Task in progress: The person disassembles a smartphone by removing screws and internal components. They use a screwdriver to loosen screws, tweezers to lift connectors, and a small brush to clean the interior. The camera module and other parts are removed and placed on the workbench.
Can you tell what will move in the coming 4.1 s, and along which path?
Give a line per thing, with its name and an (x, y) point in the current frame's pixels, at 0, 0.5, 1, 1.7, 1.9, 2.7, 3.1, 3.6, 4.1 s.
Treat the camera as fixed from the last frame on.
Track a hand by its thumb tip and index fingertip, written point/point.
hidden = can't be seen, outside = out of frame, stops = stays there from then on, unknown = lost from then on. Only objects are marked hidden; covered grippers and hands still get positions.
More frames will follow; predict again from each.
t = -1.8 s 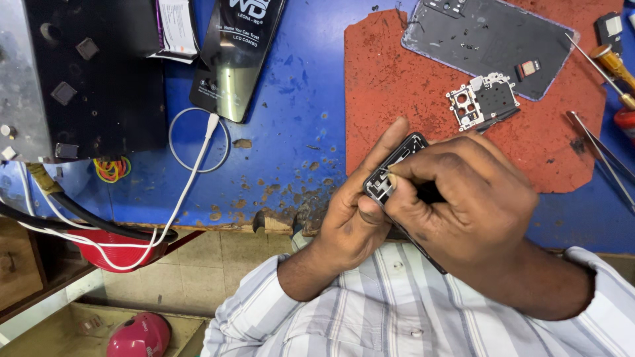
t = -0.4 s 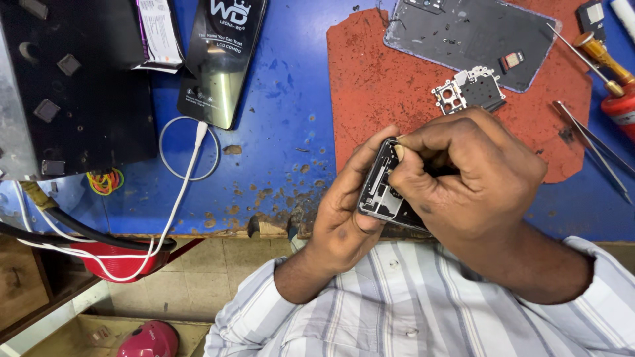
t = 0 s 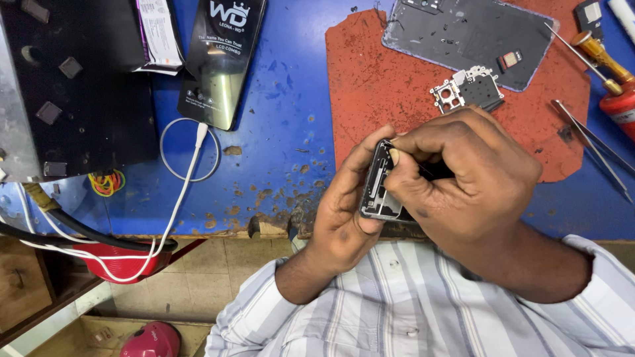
black smartphone frame: (402, 188) (400, 181) (396, 184) (401, 229) (397, 229) (388, 229) (381, 227) stops
left hand: (372, 222)/(383, 136) (366, 212)/(384, 124) (365, 212)/(392, 130) (346, 182)/(398, 128) (344, 177)/(399, 134) (343, 162)/(397, 138) (335, 155)/(400, 132) (335, 157)/(400, 131) (341, 158)/(403, 129)
right hand: (395, 153)/(414, 147) (365, 188)/(383, 174) (367, 206)/(377, 195) (380, 171)/(384, 158) (367, 170)/(375, 156) (368, 170)/(376, 156) (369, 182)/(373, 174) (376, 185)/(379, 173) (376, 175)/(383, 165)

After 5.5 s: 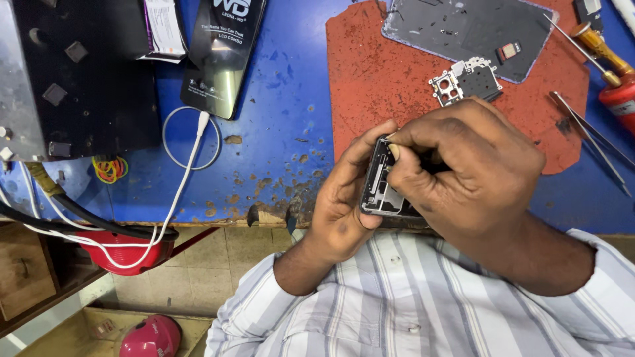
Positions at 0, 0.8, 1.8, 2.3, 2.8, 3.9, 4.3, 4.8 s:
black smartphone frame: (402, 188) (396, 181) (393, 181) (392, 181) (390, 178) (389, 180) (389, 177) (331, 192)
small silver scraper blade: hidden (381, 148) (382, 143) (385, 137) (382, 142) hidden hidden (494, 156)
left hand: (374, 220)/(384, 132) (375, 222)/(379, 134) (375, 221)/(377, 134) (372, 219)/(374, 134) (369, 220)/(369, 129) (368, 218)/(372, 130) (361, 214)/(366, 122) (258, 149)/(325, 105)
right hand: (386, 145)/(407, 135) (383, 153)/(404, 144) (381, 153)/(404, 148) (381, 150)/(404, 144) (383, 148)/(401, 140) (375, 146)/(396, 140) (404, 149)/(418, 145) outside

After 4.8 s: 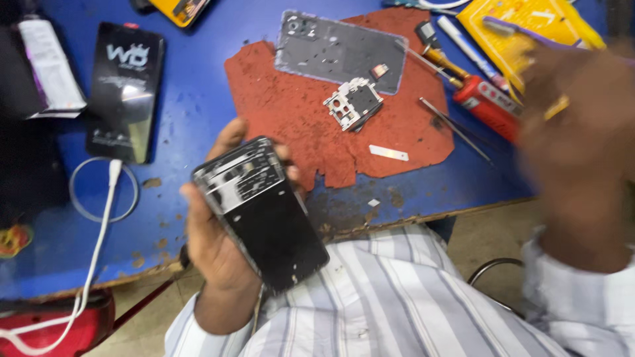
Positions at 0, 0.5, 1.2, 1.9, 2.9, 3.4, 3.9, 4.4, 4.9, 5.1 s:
black smartphone frame: (262, 214) (327, 209) (296, 210) (309, 209) (319, 229) (328, 236) (326, 224) (321, 222) (321, 219) (342, 231)
purple toothbrush: (551, 42) (417, 144) (395, 120) (356, 151) (410, 123) (378, 122) (361, 148) (468, 81) stops
left hand: (177, 186)/(242, 135) (249, 159)/(334, 126) (219, 178)/(299, 120) (230, 174)/(316, 126) (260, 173)/(343, 138) (260, 174)/(360, 146) (254, 177)/(349, 143) (273, 168)/(328, 132) (263, 160)/(316, 118) (282, 167)/(345, 131)
right hand: (531, 98)/(523, 86) (445, 142)/(426, 135) (404, 126)/(395, 124) (387, 152)/(383, 149) (389, 140)/(391, 104) (368, 151)/(345, 140) (370, 148)/(364, 146) (485, 84)/(483, 80) (469, 88)/(469, 69) (413, 155)/(397, 130)

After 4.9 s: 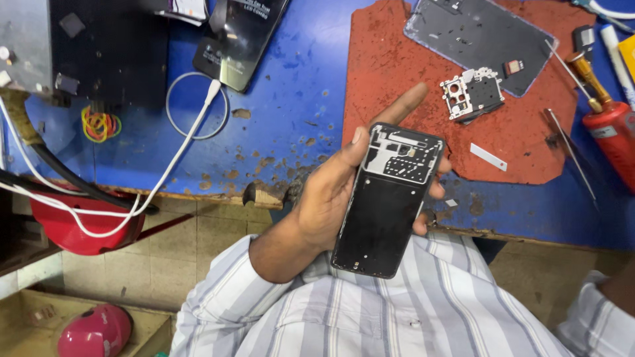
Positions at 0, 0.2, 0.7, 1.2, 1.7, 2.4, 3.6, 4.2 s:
black smartphone frame: (387, 201) (406, 220) (390, 175) (384, 168) (377, 168) (377, 170) (368, 152) (374, 147)
small silver scraper blade: (488, 157) (488, 157) (488, 157) (488, 157) (488, 157) (476, 163) stops
red electric rotary tool with metal rod: (614, 137) (614, 137) (614, 137) (614, 137) (614, 137) (614, 137) outside (527, 171)
left hand: (354, 124)/(414, 99) (376, 136)/(439, 121) (346, 203)/(368, 104) (384, 223)/(363, 109) (368, 224)/(363, 113) (369, 221)/(363, 122) (380, 208)/(330, 122) (388, 199)/(334, 133)
right hand: (576, 119)/(584, 98) (505, 169)/(493, 137) (488, 156)/(465, 125) (484, 168)/(454, 132) (511, 149)/(509, 133) (477, 171)/(495, 164) (590, 145)/outside (473, 188)/(508, 153)

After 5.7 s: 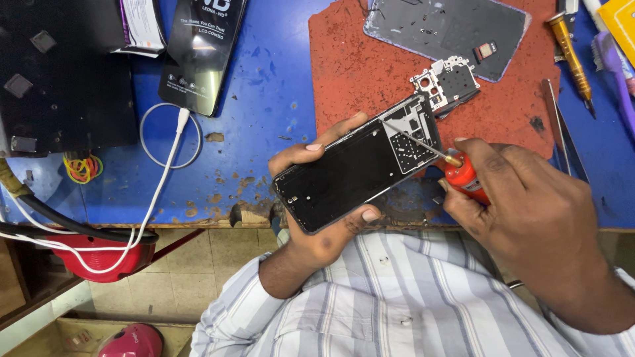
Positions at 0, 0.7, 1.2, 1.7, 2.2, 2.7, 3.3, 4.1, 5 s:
black smartphone frame: (357, 164) (358, 166) (362, 165) (364, 167) (367, 172) (374, 175) (371, 176) (366, 177) (376, 181)
red electric rotary tool with metal rod: (470, 178) (467, 179) (472, 180) (473, 179) (491, 168) (490, 169) (481, 171) (552, 166) (515, 170)
left hand: (379, 215)/(320, 157) (379, 217)/(321, 157) (380, 216)/(324, 154) (382, 219)/(328, 153) (379, 226)/(332, 153) (379, 227)/(338, 147) unknown
right hand: (445, 197)/(466, 143) (445, 201)/(466, 144) (450, 195)/(470, 145) (454, 193)/(472, 138) (477, 183)/(486, 129) (479, 181)/(485, 128) (473, 187)/(480, 135) (540, 170)/(546, 128) (515, 175)/(510, 124)

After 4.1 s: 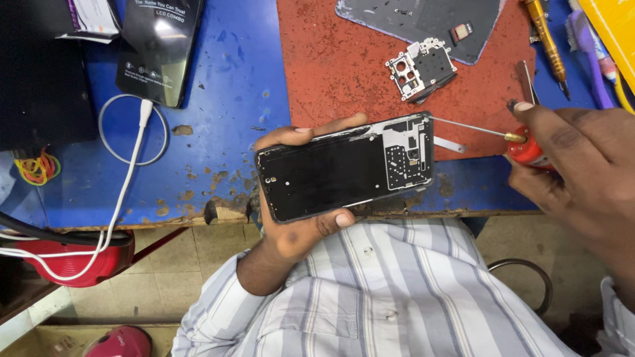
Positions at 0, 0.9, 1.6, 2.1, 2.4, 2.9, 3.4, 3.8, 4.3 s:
black smartphone frame: (345, 168) (355, 172) (374, 170) (374, 172) (374, 170) (364, 147) (351, 143) (354, 144) (359, 148)
red electric rotary tool with metal rod: (529, 150) (494, 155) (463, 156) (441, 158) (472, 143) (438, 197) (408, 196) (397, 198) (393, 201)
left hand: (351, 222)/(306, 141) (357, 224)/(318, 140) (373, 219)/(346, 119) (382, 221)/(361, 121) (378, 222)/(358, 122) (387, 191)/(331, 119) (365, 196)/(316, 116) (367, 201)/(321, 118) (370, 206)/(323, 117)
right hand: (517, 154)/(523, 112) (494, 160)/(488, 108) (472, 172)/(457, 115) (448, 179)/(431, 112) (453, 162)/(452, 91) (422, 214)/(425, 152) (394, 214)/(402, 154) (384, 226)/(392, 159) (386, 224)/(384, 163)

